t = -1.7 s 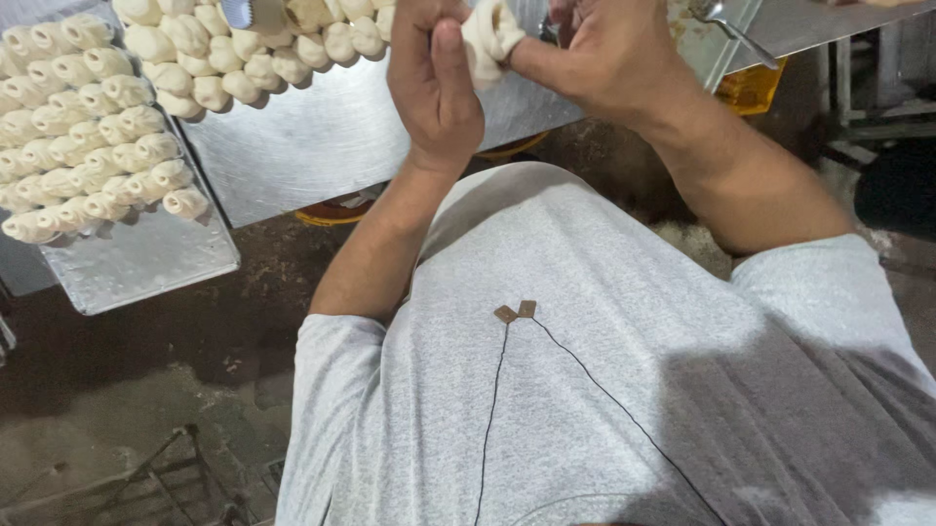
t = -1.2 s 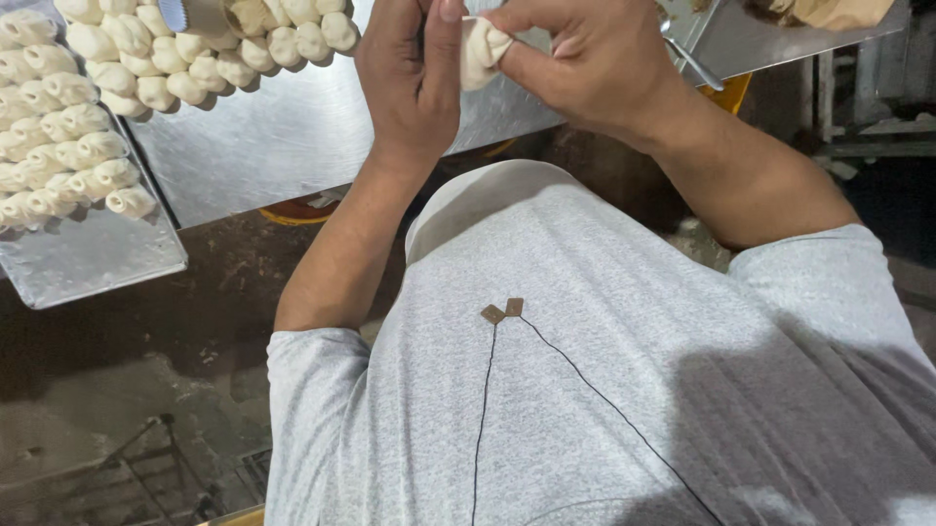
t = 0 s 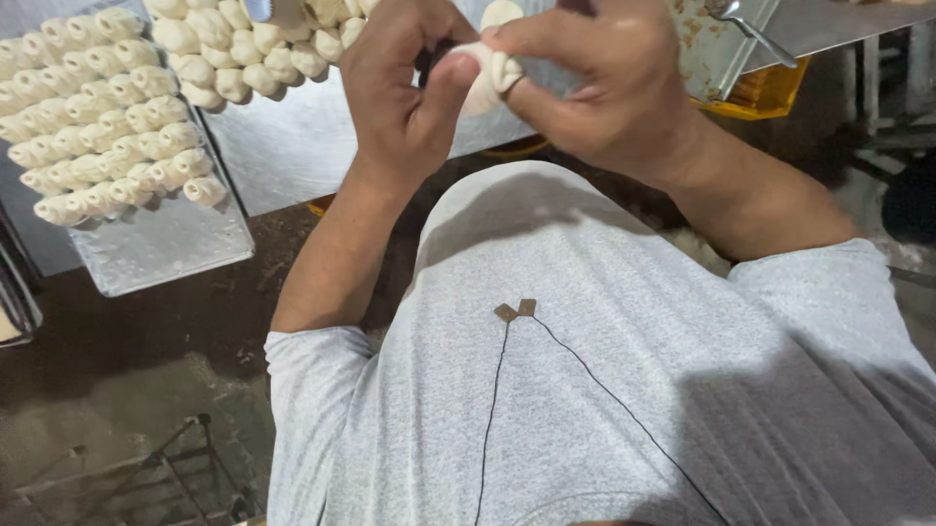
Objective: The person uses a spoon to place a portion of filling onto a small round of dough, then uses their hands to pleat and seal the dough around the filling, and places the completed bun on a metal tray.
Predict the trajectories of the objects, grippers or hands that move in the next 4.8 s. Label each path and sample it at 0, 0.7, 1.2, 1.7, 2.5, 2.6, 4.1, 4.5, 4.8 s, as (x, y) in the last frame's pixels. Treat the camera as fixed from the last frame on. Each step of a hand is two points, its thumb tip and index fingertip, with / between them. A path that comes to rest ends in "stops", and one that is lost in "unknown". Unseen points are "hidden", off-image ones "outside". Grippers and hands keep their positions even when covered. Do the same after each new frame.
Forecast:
pleated white dough bun: (487, 76) (505, 84) (482, 75) (495, 74) (451, 79) (424, 94) (569, 147) (525, 132) (485, 118)
left hand: (471, 69)/(454, 48) (524, 131)/(486, 38) (517, 35)/(468, 40) (523, 133)/(470, 26) (509, 129)/(429, 46) (479, 96)/(422, 62) (358, 71)/(352, 73) (382, 106)/(370, 86) (359, 148)/(350, 139)
right hand: (505, 78)/(500, 44) (520, 84)/(523, 63) (520, 75)/(518, 44) (511, 63)/(520, 22) (467, 72)/(462, 37) (448, 85)/(440, 59) (582, 145)/(582, 130) unknown

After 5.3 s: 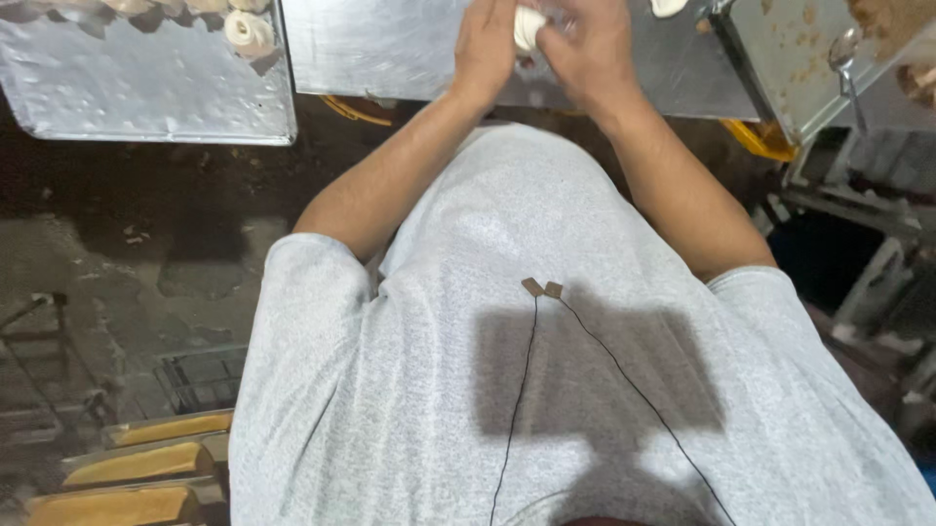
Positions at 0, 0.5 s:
pleated white dough bun: (528, 29) (453, 60)
left hand: outside/(523, 7) (453, 73)/(459, 41)
right hand: (544, 27)/(548, 12) (471, 60)/(462, 42)

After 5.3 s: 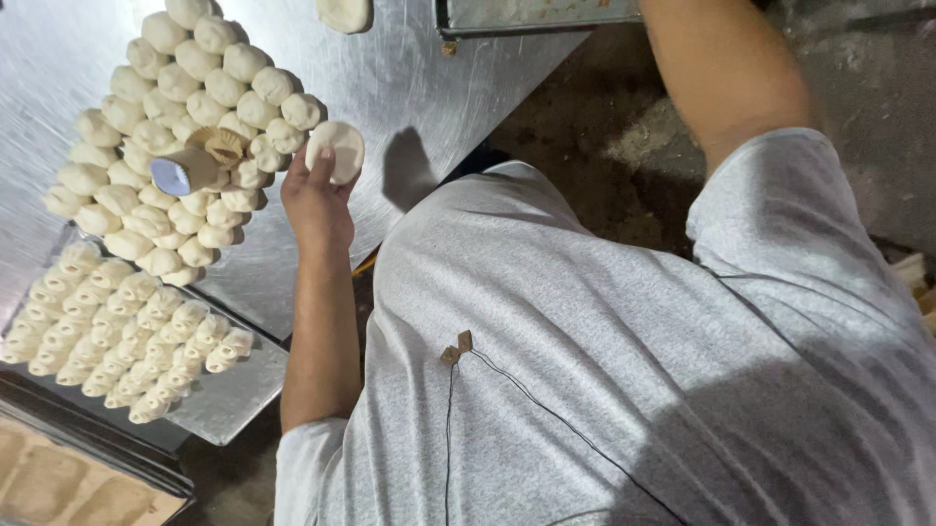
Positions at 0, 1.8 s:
white dough round for a bun: (335, 150) (387, 21)
left hand: (325, 153)/(324, 136) (376, 32)/outside
right hand: (545, 23)/(540, 22) outside

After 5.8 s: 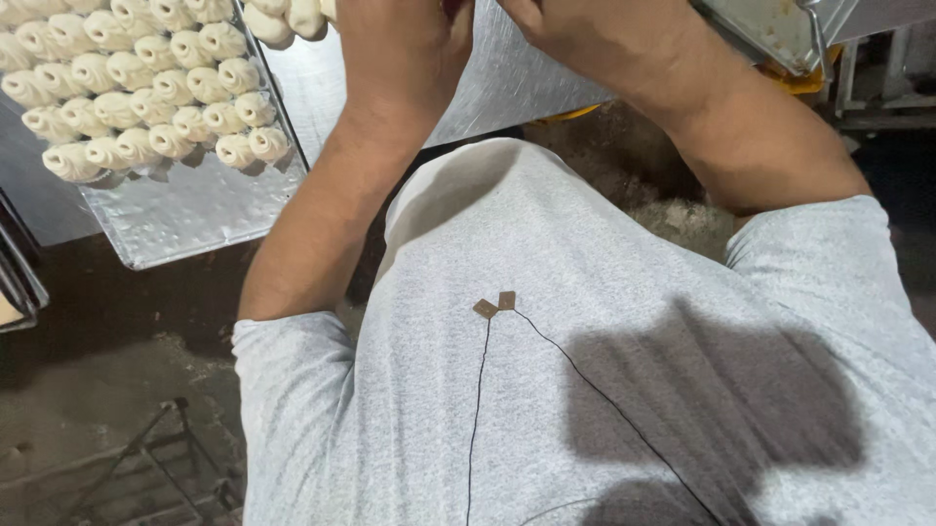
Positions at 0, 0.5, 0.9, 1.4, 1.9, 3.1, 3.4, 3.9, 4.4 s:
white dough round for a bun: hidden outside outside outside outside (408, 26) (401, 11) (390, 25) (366, 36)

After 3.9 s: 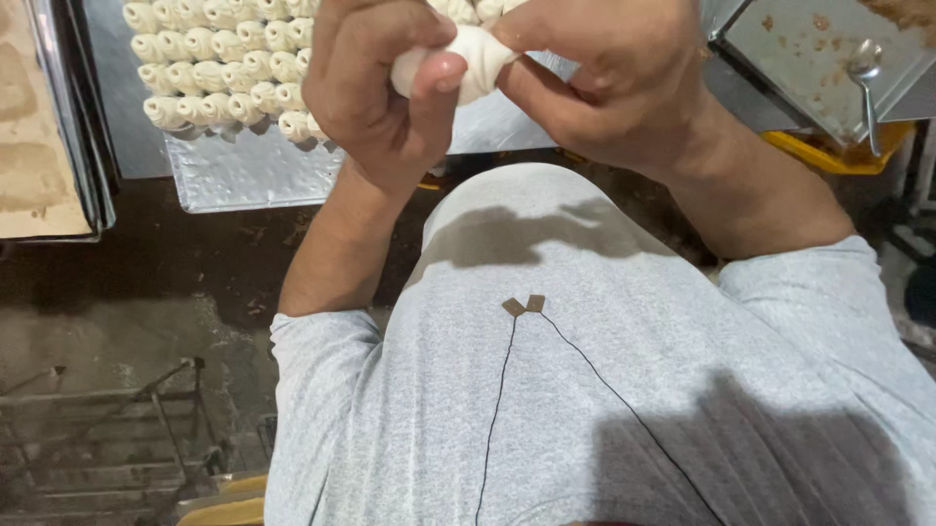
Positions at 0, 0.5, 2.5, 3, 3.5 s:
white dough round for a bun: (456, 63) (435, 70) (689, 149) (577, 77) (572, 83)
left hand: (464, 62)/(444, 33) (433, 139)/(408, 35) unknown
right hand: (494, 63)/(486, 50) (464, 62)/(450, 37) (704, 149)/(709, 136) (603, 80)/(600, 61) (593, 74)/(590, 61)

